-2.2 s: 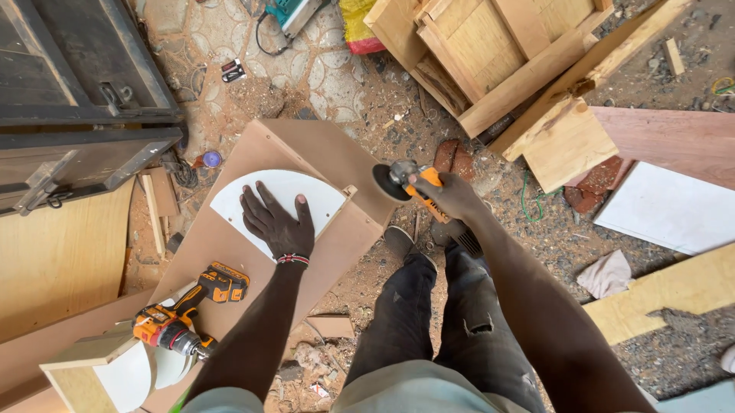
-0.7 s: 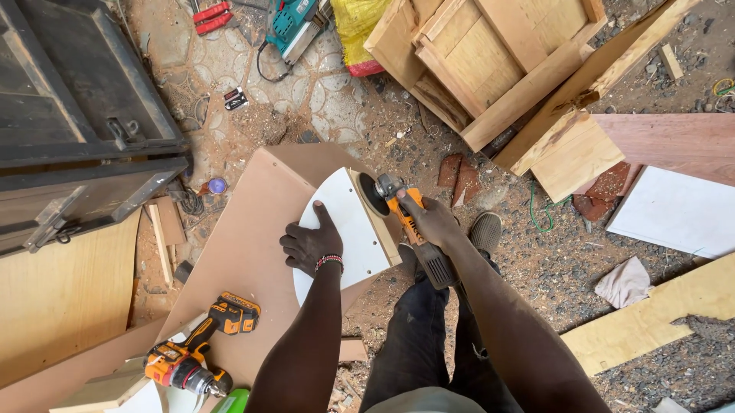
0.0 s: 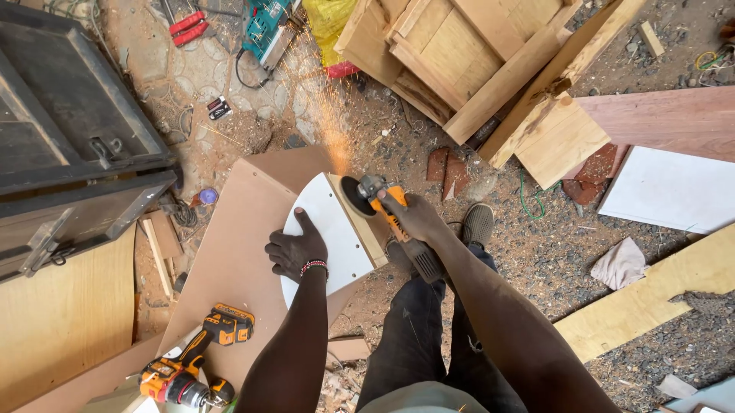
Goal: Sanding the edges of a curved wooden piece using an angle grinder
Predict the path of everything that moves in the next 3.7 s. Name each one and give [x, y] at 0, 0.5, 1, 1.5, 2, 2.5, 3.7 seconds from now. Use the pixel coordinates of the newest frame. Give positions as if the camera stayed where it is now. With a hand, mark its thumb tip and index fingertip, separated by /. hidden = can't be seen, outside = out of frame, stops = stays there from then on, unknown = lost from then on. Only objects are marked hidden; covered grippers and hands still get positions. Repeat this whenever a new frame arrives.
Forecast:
orange angle grinder: [394, 212] [394, 213] [394, 215] [393, 215] [393, 209] [379, 199] [449, 257]
right hand: [373, 194]/[391, 220] [378, 194]/[397, 217] [379, 200]/[396, 220] [372, 198]/[390, 221] [377, 195]/[394, 217] [364, 186]/[381, 206] [438, 236]/[451, 259]

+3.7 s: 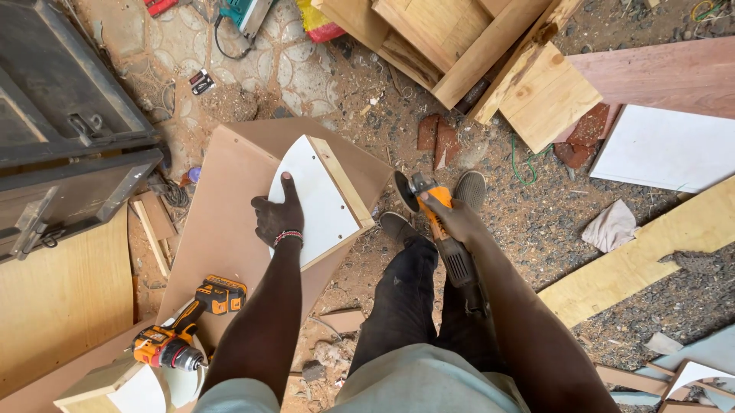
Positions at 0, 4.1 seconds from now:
orange angle grinder: [436, 216] [474, 248]
white quarter-round wooden shelf: [318, 203] outside
white quarter-round wooden shelf: [121, 389] outside
left hand: [285, 173]/[269, 200] outside
right hand: [423, 194]/[439, 220] [474, 248]/[462, 244]

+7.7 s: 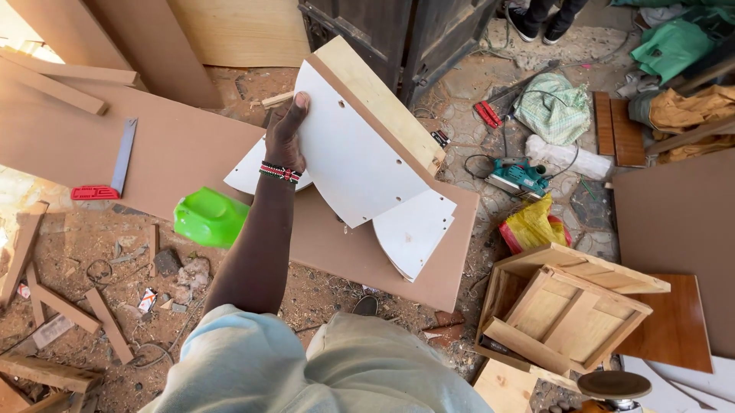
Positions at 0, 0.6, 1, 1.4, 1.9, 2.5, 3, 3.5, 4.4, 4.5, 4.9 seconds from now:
orange angle grinder: hidden hidden hidden outside outside outside outside [511, 408] [490, 370] [493, 365] [494, 349]
white quarter-round wooden shelf: [362, 138] [398, 167] [403, 175] [488, 281] [458, 279] [431, 261] [431, 252] [420, 242] [447, 244] stops
left hand: [311, 89]/[319, 99] [356, 107]/[357, 98] [357, 122]/[360, 115] [461, 225]/[457, 247] [444, 238]/[436, 244] [423, 221]/[416, 231] [421, 214]/[409, 219] [420, 215]/[397, 223] [479, 242]/[482, 214] stops

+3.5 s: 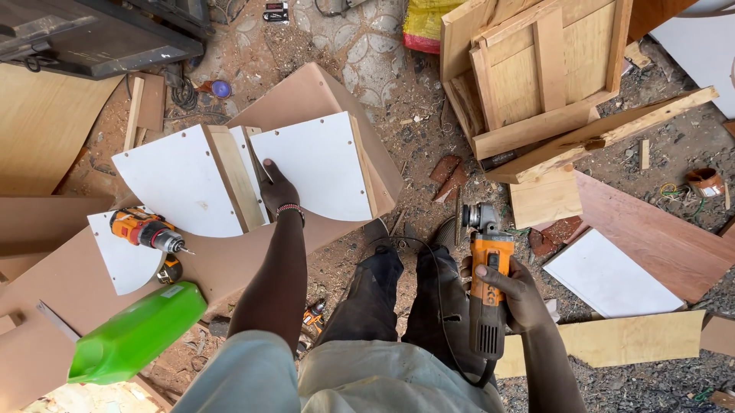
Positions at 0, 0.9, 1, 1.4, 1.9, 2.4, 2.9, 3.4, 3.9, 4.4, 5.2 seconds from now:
orange angle grinder: [490, 266] [454, 240] [454, 231] [447, 213] [439, 185] [427, 174] [426, 171] [417, 176] [417, 174] [416, 174] [418, 168]
white quarter-round wooden shelf: [316, 166] [327, 149] [323, 148] [322, 147] [327, 145] [336, 144] stops
left hand: [268, 157]/[273, 177] [351, 117]/[317, 90] [351, 121]/[319, 93] [349, 119]/[321, 95] [334, 102]/[322, 91] [329, 100]/[323, 95] stops
right hand: [474, 267]/[475, 255] [440, 232]/[446, 229] [439, 225]/[446, 223] [438, 205]/[441, 208] [421, 160]/[434, 184] [420, 141]/[421, 173] [418, 143]/[418, 178] [415, 152]/[415, 179] [415, 149]/[414, 175] stops

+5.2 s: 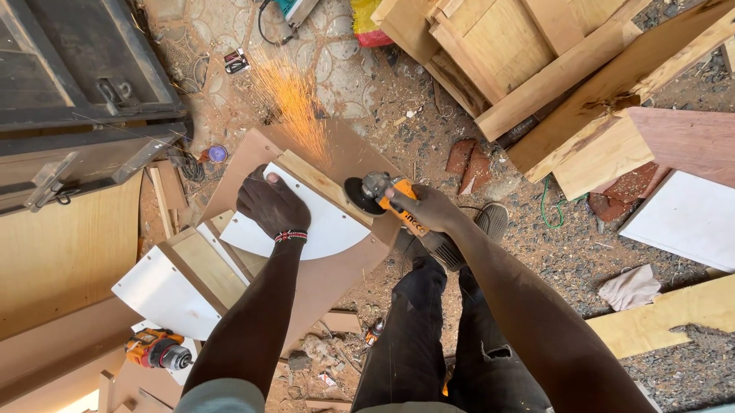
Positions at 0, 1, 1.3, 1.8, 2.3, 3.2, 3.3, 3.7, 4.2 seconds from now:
orange angle grinder: [404, 205] [404, 209] [404, 210] [401, 205] [403, 211] [405, 211] [410, 214] [408, 220] [482, 256]
right hand: [388, 189]/[406, 206] [387, 190]/[403, 205] [387, 192]/[402, 208] [382, 184]/[400, 203] [386, 195]/[401, 210] [389, 197]/[405, 211] [389, 195]/[405, 209] [392, 199]/[405, 214] [465, 249]/[486, 243]

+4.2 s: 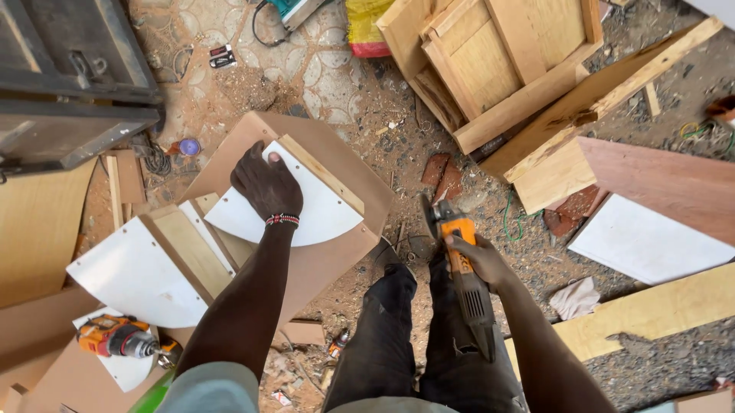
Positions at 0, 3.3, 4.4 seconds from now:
orange angle grinder: [461, 249] [467, 291] [494, 349]
white quarter-round wooden shelf: [291, 197] [279, 209] [279, 209]
small white quarter-round wooden shelf: [124, 361] outside [258, 336]
left hand: [271, 158]/[260, 146] outside [250, 340]/[235, 319]
right hand: [448, 240]/[462, 240] [448, 295]/[459, 276] [468, 363]/[483, 336]

